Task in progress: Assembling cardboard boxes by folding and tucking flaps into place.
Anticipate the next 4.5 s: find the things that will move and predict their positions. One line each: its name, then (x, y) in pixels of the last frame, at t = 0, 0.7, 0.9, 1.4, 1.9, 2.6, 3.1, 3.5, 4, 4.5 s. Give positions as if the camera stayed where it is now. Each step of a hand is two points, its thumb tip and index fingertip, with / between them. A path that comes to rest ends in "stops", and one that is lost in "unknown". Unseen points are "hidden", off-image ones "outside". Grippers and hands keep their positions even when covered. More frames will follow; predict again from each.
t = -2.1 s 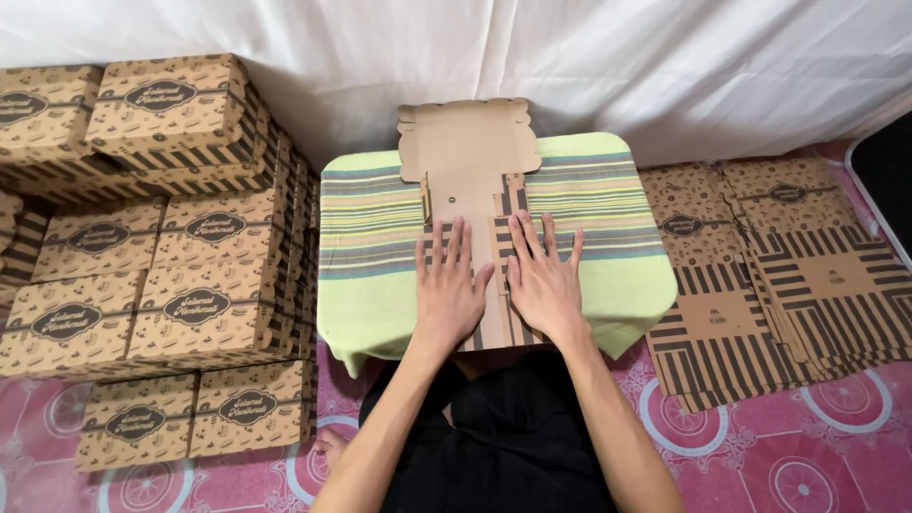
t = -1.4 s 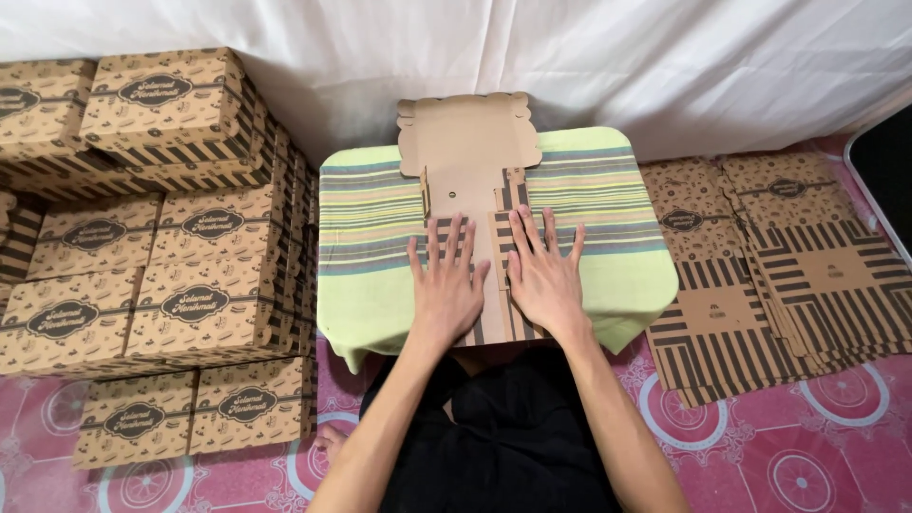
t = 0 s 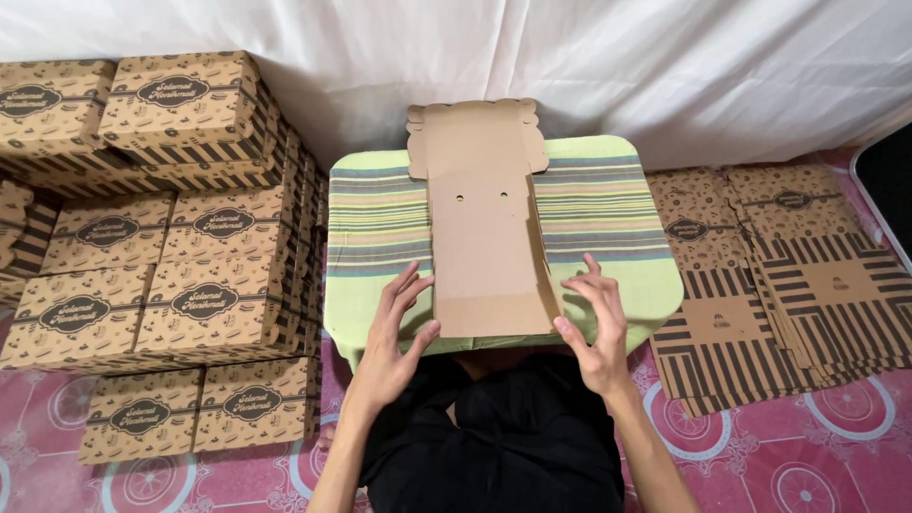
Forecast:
left hand: (441, 321)/(436, 278) (436, 259)/(438, 244) (437, 259)/(439, 244) (420, 262)/(433, 241) (427, 267)/(411, 238) stops
right hand: (554, 313)/(557, 283) (559, 248)/(558, 223) (564, 244)/(568, 219) (439, 274)/(443, 267) (429, 280)/(434, 272) (427, 279)/(431, 265) (426, 275)/(429, 265) (427, 273)/(429, 264) (426, 274)/(428, 265) (448, 258)/(445, 261)

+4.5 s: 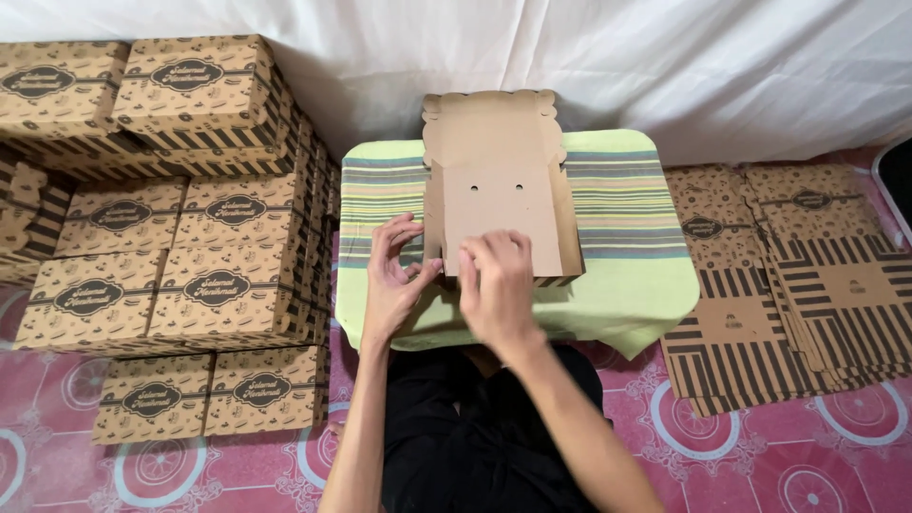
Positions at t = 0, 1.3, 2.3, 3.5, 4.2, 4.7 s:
left hand: (443, 258)/(421, 225) (452, 266)/(446, 267) (452, 262)/(446, 266) (578, 278)/(583, 255) (596, 281)/(590, 253) (582, 273)/(589, 251)
right hand: (462, 252)/(458, 255) (465, 260)/(466, 273) (594, 246)/(596, 236) (577, 267)/(582, 255) stops

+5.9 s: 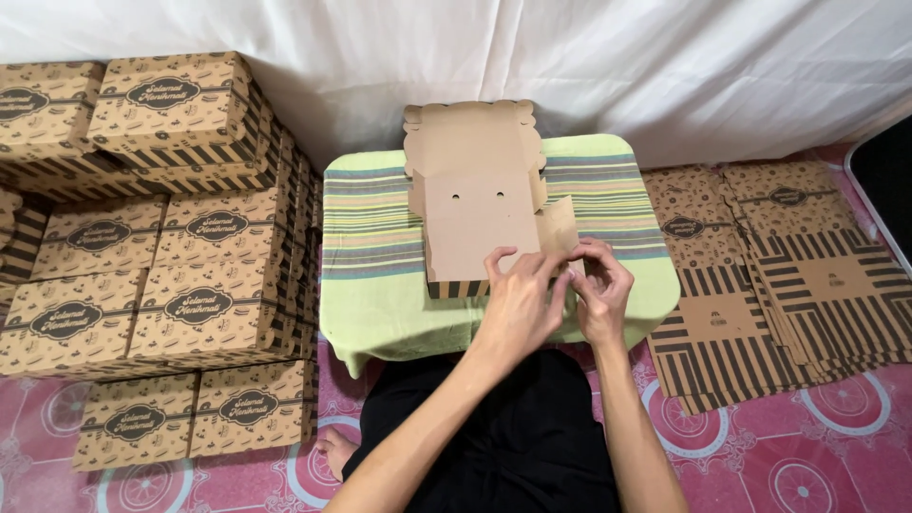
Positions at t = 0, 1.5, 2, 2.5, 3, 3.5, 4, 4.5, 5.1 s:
left hand: (565, 277)/(569, 259) (538, 268)/(545, 216) (540, 274)/(545, 225) (538, 276)/(547, 267) (523, 248)/(526, 227) (428, 240)/(418, 202) (441, 225)/(429, 183) (432, 183)/(426, 182) (442, 193)/(429, 202)
right hand: (562, 268)/(566, 260) (561, 268)/(556, 244) (565, 266)/(560, 240) (561, 266)/(557, 241) (557, 263)/(552, 225) (533, 248)/(546, 199) (545, 243)/(549, 189) (539, 241)/(540, 193) (547, 229)/(550, 184)

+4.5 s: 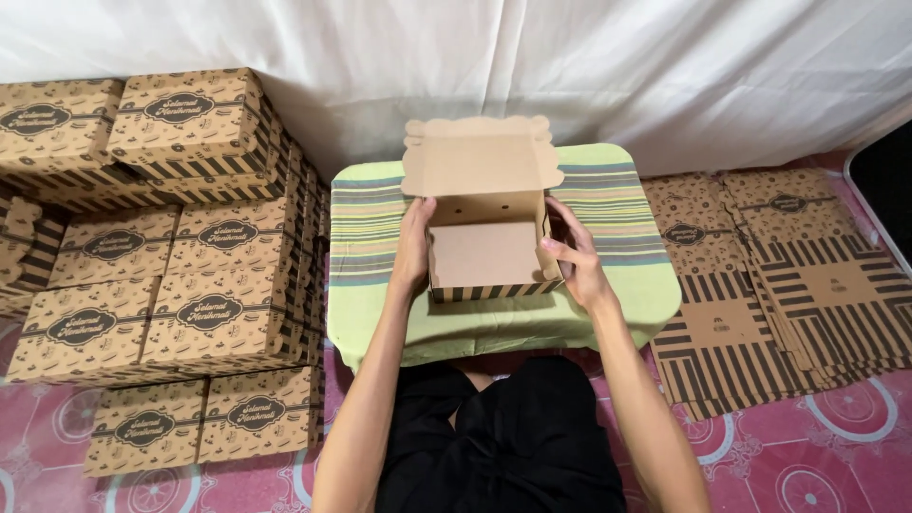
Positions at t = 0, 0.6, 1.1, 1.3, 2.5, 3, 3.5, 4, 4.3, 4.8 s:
left hand: (434, 190)/(429, 189) (444, 200)/(432, 209) (445, 202)/(437, 216) (445, 203)/(437, 220) (446, 209)/(441, 205) (448, 207)/(439, 203) (447, 207)/(434, 214) stops
right hand: (539, 246)/(540, 199) (547, 234)/(550, 191) (549, 218)/(551, 194) (556, 217)/(559, 193) (557, 218)/(555, 199) (541, 222)/(557, 210) (537, 222)/(542, 198) (538, 225)/(535, 206) stops

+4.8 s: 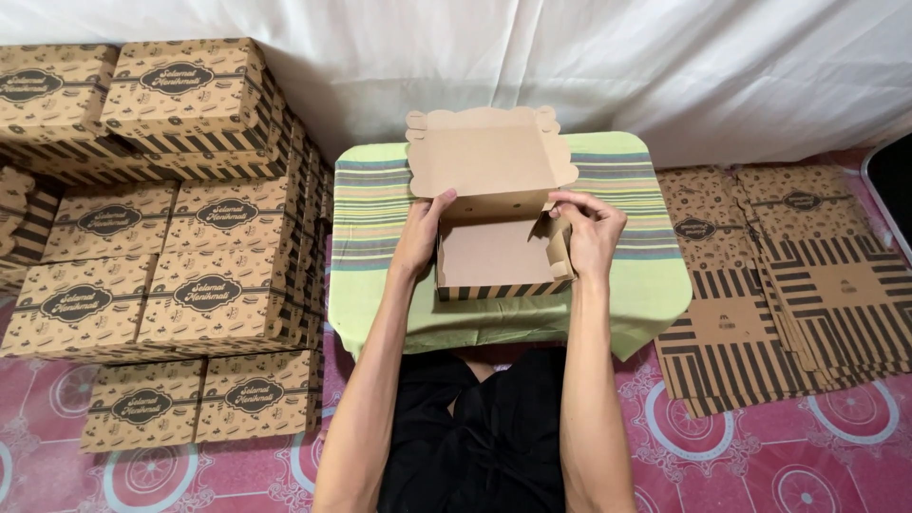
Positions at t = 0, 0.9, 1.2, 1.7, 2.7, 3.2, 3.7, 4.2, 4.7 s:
left hand: (464, 191)/(447, 196) (423, 181)/(422, 183) (545, 221)/(536, 207) (559, 209)/(552, 197) (553, 202)/(551, 199) (548, 202)/(560, 203) (541, 202)/(563, 201) (543, 212)/(546, 210) (446, 205)/(439, 184)
right hand: (557, 209)/(551, 195) (563, 210)/(556, 197) (557, 210)/(558, 190) (571, 211)/(584, 174) (590, 194)/(595, 177) (570, 201)/(576, 196) (569, 199)/(569, 194) (565, 195)/(567, 191) (562, 199)/(566, 193)

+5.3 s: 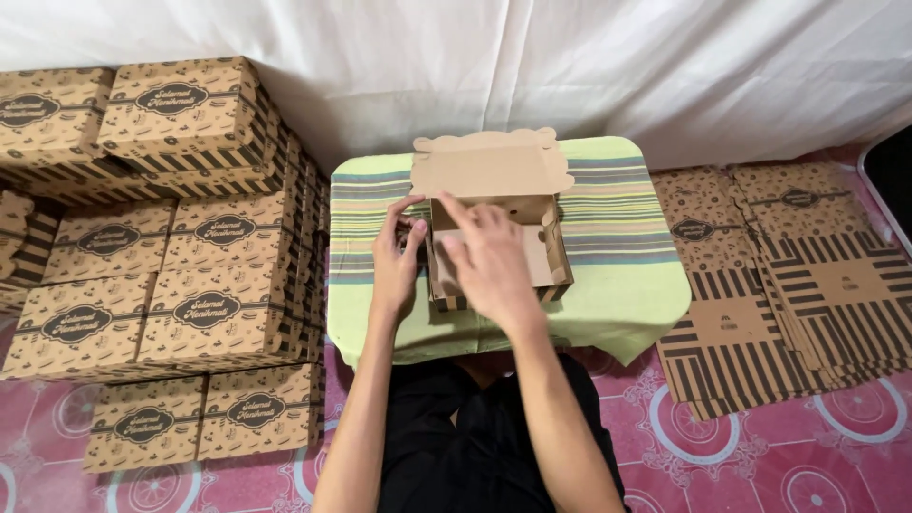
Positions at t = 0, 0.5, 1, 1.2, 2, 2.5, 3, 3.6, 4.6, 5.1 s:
brown cardboard box with scalloped lid: (494, 221) (489, 214) (490, 215) (489, 216) (490, 214) (489, 214) (486, 216) (484, 215) (479, 217) (425, 217)
left hand: (424, 220)/(425, 198) (407, 224)/(396, 189) (409, 229)/(422, 217) (420, 223)/(424, 215) (432, 231)/(426, 216) (431, 233)/(427, 218) (434, 232)/(418, 200) (438, 237)/(428, 213) (386, 220)/(411, 220) (396, 244)/(408, 239)
right hand: (446, 232)/(439, 195) (454, 247)/(431, 220) (449, 249)/(432, 213) (448, 251)/(432, 214) (443, 252)/(427, 210) (442, 255)/(424, 212) (443, 255)/(425, 212) (441, 224)/(435, 233) (408, 224)/(421, 247) (499, 263)/(479, 233)

